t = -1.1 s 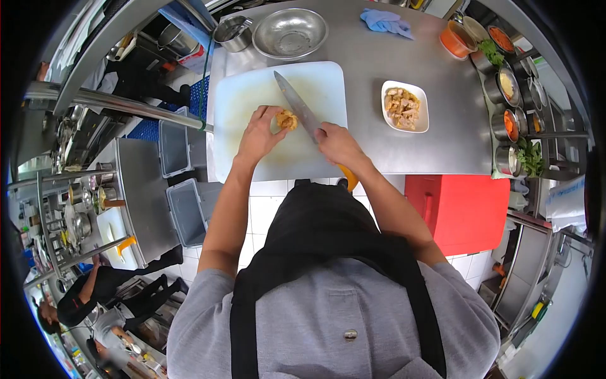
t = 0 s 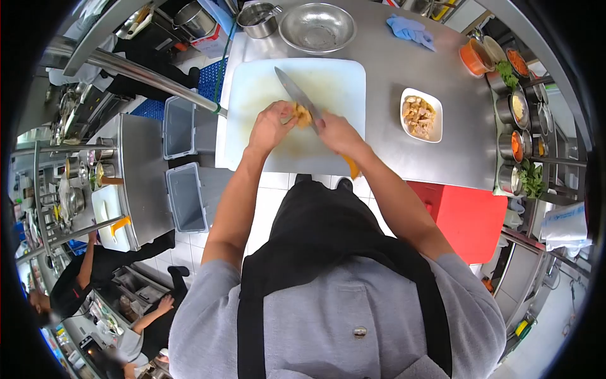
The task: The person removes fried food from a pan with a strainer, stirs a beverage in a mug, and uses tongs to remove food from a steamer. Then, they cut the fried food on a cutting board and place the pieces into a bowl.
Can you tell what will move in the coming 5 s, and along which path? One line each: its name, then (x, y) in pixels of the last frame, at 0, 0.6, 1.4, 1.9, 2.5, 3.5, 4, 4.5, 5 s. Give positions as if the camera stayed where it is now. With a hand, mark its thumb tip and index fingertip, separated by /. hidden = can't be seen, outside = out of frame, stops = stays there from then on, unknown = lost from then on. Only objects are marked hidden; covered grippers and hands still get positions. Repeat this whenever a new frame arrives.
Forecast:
chef's knife with yellow handle: (312, 111) (318, 131) (325, 167) (360, 139) (347, 140) (336, 136) (321, 119) (299, 137) (287, 130)
golden fried food: (300, 115) (313, 144) (303, 140) (276, 122) (276, 122) (311, 116) (310, 113) (277, 123) (278, 122)
left hand: (297, 117)/(290, 105) (315, 147)/(306, 133) (300, 143)/(291, 134) (313, 142)/(314, 126) (299, 108)/(296, 104) (308, 115)/(307, 106) (308, 117)/(307, 108) (270, 124)/(267, 114) (270, 124)/(268, 117)
right hand: (321, 123)/(327, 132) (333, 148)/(340, 153) (336, 179)/(343, 180) (365, 155)/(373, 160) (357, 159)/(364, 162) (354, 160)/(357, 153) (338, 144)/(339, 138) (323, 159)/(324, 151) (306, 147)/(306, 140)

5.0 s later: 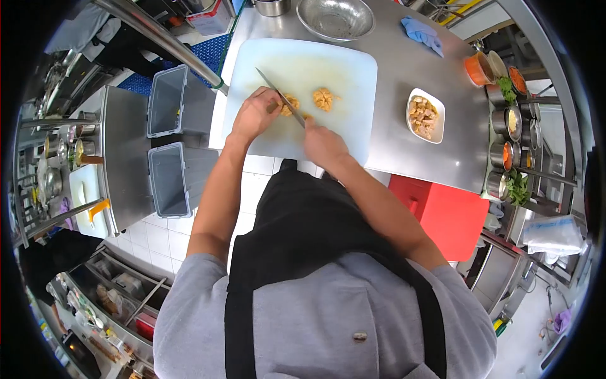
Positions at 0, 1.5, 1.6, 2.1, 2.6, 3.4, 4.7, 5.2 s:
chef's knife with yellow handle: (295, 114) (337, 144) (362, 142) (440, 155) (451, 158) (455, 167) (462, 177) (449, 144)
golden fried food: (288, 104) (310, 104) (345, 96) (439, 115) (430, 114) (429, 117) (422, 111) (422, 111)
left hand: (277, 105)/(276, 98) (326, 95)/(319, 90) (363, 91)/(357, 85) (443, 120)/(449, 106) (433, 119)/(441, 104) (439, 117)/(441, 107) (378, 79)/(369, 87) (354, 109)/(355, 104)
right hand: (313, 134)/(314, 126) (346, 155)/(347, 161) (370, 153)/(369, 158) (438, 165)/(431, 173) (451, 172)/(446, 177) (454, 180)/(449, 184) (457, 190)/(450, 198) (450, 159)/(449, 162)

